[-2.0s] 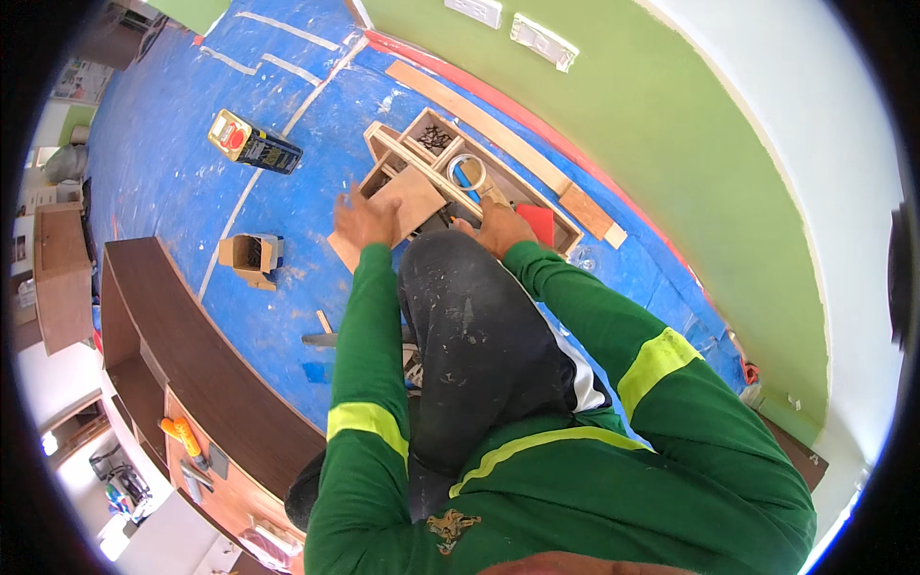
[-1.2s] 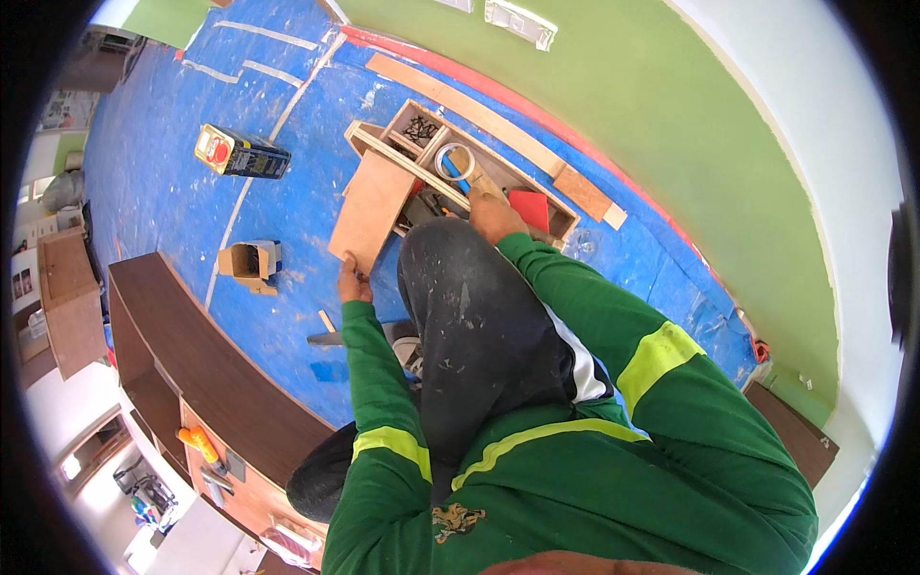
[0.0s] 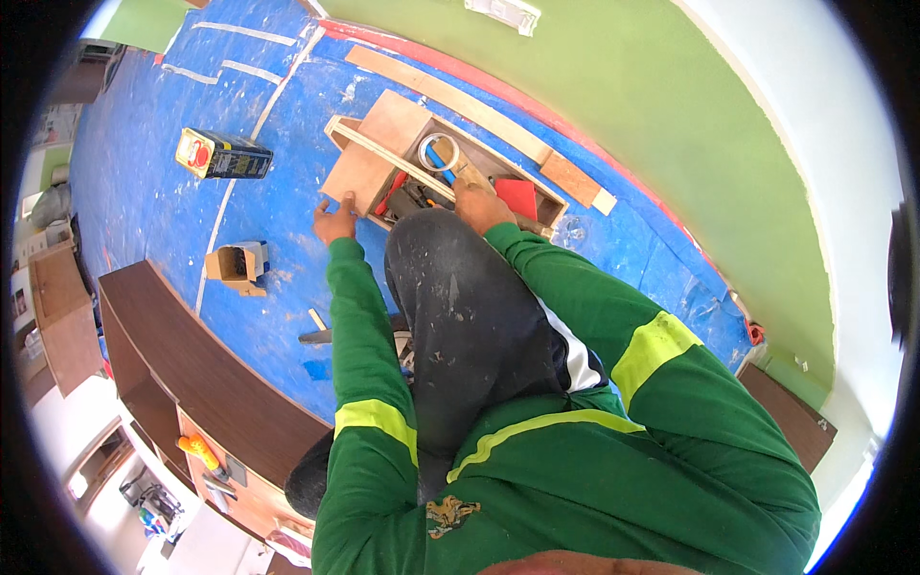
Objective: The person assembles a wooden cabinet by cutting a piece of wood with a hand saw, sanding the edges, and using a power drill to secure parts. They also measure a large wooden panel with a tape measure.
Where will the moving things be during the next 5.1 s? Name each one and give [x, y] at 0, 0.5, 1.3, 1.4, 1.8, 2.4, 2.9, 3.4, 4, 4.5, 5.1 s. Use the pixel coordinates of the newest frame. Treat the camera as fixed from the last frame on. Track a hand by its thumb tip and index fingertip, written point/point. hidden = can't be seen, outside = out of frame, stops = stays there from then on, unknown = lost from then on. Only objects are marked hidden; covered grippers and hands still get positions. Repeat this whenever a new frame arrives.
left hand: [347, 193]/[332, 199] [387, 202]/[367, 202] [388, 191]/[338, 156] [386, 191]/[337, 157] [386, 192]/[337, 156] [390, 192]/[338, 154] [347, 168]/[338, 168] [322, 191]/[300, 202] [360, 370]/[335, 337] [367, 388]/[339, 362] [372, 386]/[346, 357]
right hand: [441, 205]/[463, 192] [467, 196]/[471, 190] [464, 199]/[466, 192] [464, 199]/[465, 193] [440, 206]/[463, 194] [439, 209]/[464, 194] [443, 208]/[467, 196] [453, 200]/[456, 191] [459, 188]/[461, 180] [461, 186]/[467, 171] [464, 185]/[468, 173]

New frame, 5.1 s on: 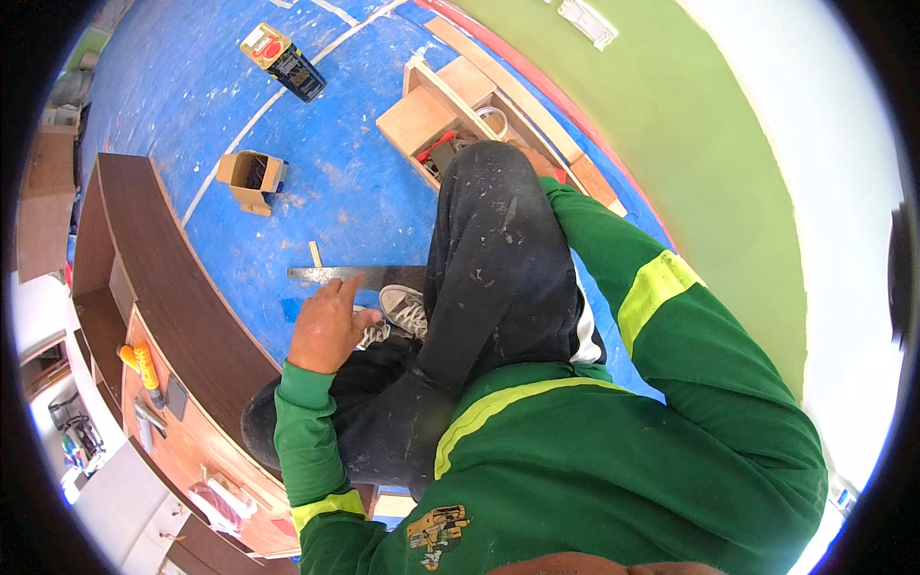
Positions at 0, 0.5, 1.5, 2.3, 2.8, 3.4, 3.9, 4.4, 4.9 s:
small rectangular plywood panel: [436, 106] [436, 106] [436, 106] [436, 106] [437, 105] [430, 109] [448, 125] [461, 133] [462, 132]
left hand: [377, 315]/[356, 277] [373, 314]/[353, 277] [374, 259]/[349, 229] [377, 176]/[351, 173] [372, 120]/[352, 112] [383, 129]/[365, 129] [419, 155]/[414, 170] [441, 174]/[421, 182] [438, 172]/[423, 182]
right hand: [499, 160]/[504, 152] [498, 160]/[503, 151] [493, 162]/[501, 156] [490, 89]/[498, 106] stops

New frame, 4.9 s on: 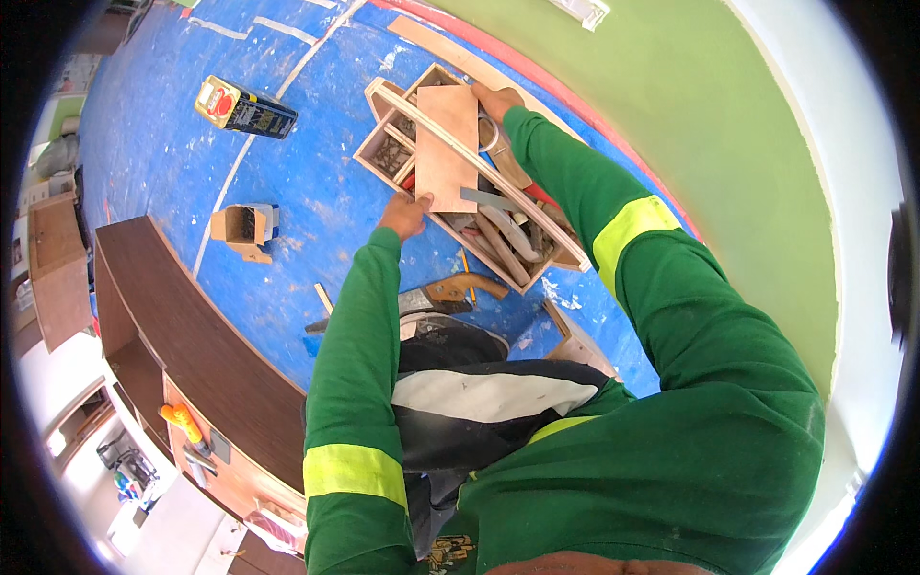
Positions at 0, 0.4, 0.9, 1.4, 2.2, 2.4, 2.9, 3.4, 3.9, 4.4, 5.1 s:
small rectangular plywood panel: [447, 149] [450, 149] [447, 148] [448, 147] [412, 129] stops
left hand: [432, 192]/[419, 201] [415, 223]/[392, 193] [504, 290]/[483, 267] [467, 197]/[442, 197] [370, 155]/[374, 157] [363, 151]/[366, 150] [383, 151]/[374, 147] [390, 165]/[348, 154] [379, 176]/[374, 173] [377, 173]/[378, 168] [380, 170]/[380, 166]
right hand: [470, 85]/[484, 102] [473, 85]/[487, 102] [470, 81]/[481, 98] [472, 82]/[487, 100] [470, 91]/[489, 107] [469, 87]/[488, 105] [474, 83]/[488, 99] [493, 74]/[493, 94] [476, 86]/[473, 84] [478, 100]/[468, 87] [481, 101]/[474, 83]

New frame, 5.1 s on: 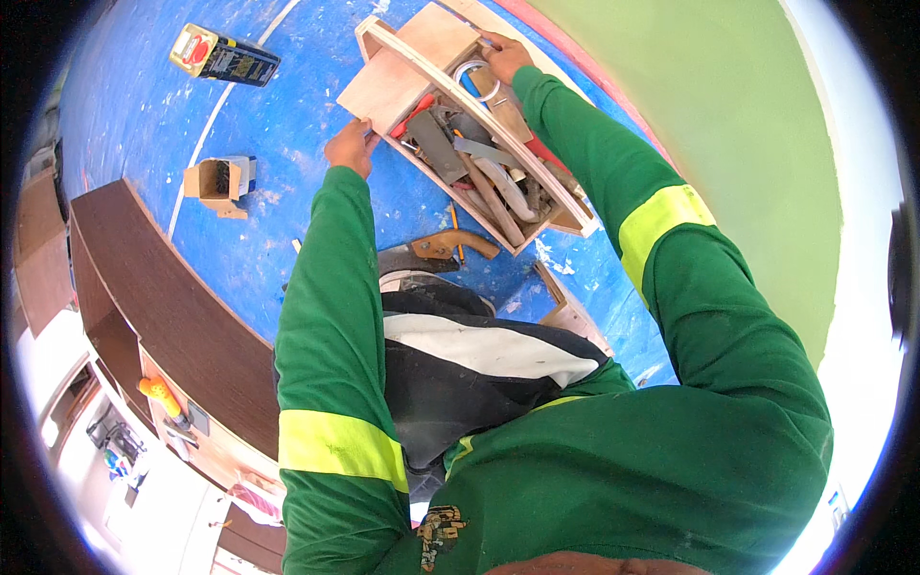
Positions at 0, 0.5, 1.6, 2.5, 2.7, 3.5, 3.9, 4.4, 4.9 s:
small rectangular plywood panel: [407, 69] [401, 72] [401, 72] [401, 72] [401, 72] [418, 167] [417, 168] stops
wooden toolbox with carrying handle: [473, 137] [473, 137] [472, 138] [493, 181] stops
left hand: [365, 117]/[364, 113] [190, 104]/[194, 84] [338, 281]/[311, 251] [333, 313]/[306, 285] [351, 292]/[328, 261] [443, 128]/[386, 89] [449, 134]/[383, 90] [442, 138]/[376, 93] [443, 138]/[397, 96]
right hand: [481, 49]/[474, 30] [486, 47]/[483, 27] [453, 125]/[470, 97] [517, 173]/[516, 159] [527, 89]/[539, 98] [534, 91]/[545, 115] [532, 91]/[541, 111] stops

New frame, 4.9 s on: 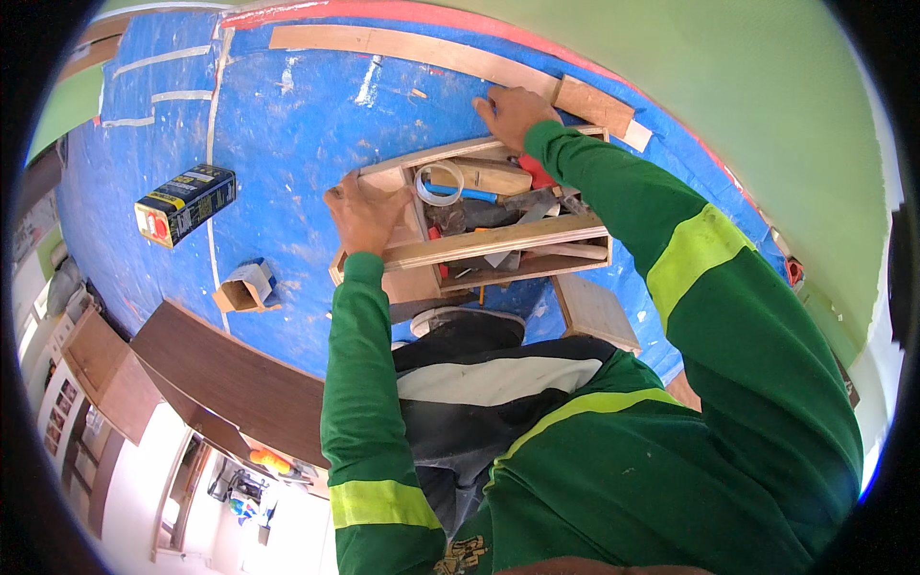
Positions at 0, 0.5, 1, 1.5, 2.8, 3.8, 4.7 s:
small rectangular plywood panel: [395, 237] [398, 234] [400, 232] [388, 258] [394, 231] [390, 250] [391, 251]
left hand: [410, 194]/[348, 171] [411, 190]/[364, 167] [415, 190]/[368, 165] [308, 253]/[249, 220] [379, 481]/[358, 467] [384, 479]/[365, 468] [385, 481]/[368, 470]
right hand: [477, 101]/[496, 106] [477, 99]/[497, 102] [476, 98]/[496, 100] [477, 89]/[498, 83] [423, 223]/[443, 216] [425, 227]/[427, 218] [430, 218]/[432, 205]

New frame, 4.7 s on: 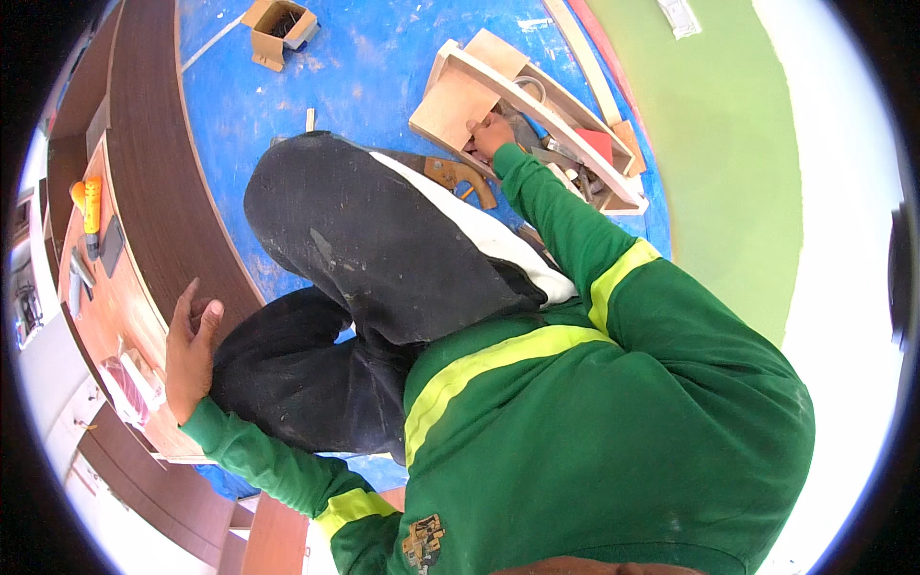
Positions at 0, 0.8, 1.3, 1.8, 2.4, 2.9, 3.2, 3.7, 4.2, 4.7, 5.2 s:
small rectangular plywood panel: [469, 89] [469, 92] [444, 69] stops
wooden toolbox with carrying handle: [535, 132] [535, 132] [535, 132] [535, 132] [535, 132] [535, 132] [535, 132] [535, 132] [535, 132] [520, 123] [492, 75]
left hand: [216, 300]/[195, 280] [216, 292]/[195, 272] [212, 301]/[192, 282] [215, 317]/[197, 300] [139, 353]/[126, 344] [227, 441]/[211, 449] unknown
right hand: [467, 123]/[472, 120] [472, 124]/[476, 136] [513, 82]/[530, 78] [508, 104]/[523, 95] [516, 84]/[521, 72] [523, 77]/[534, 69] [508, 82]/[525, 77] [486, 88]/[505, 86] [624, 125]/[625, 125] [544, 135]/[554, 130] [492, 68]/[513, 72]

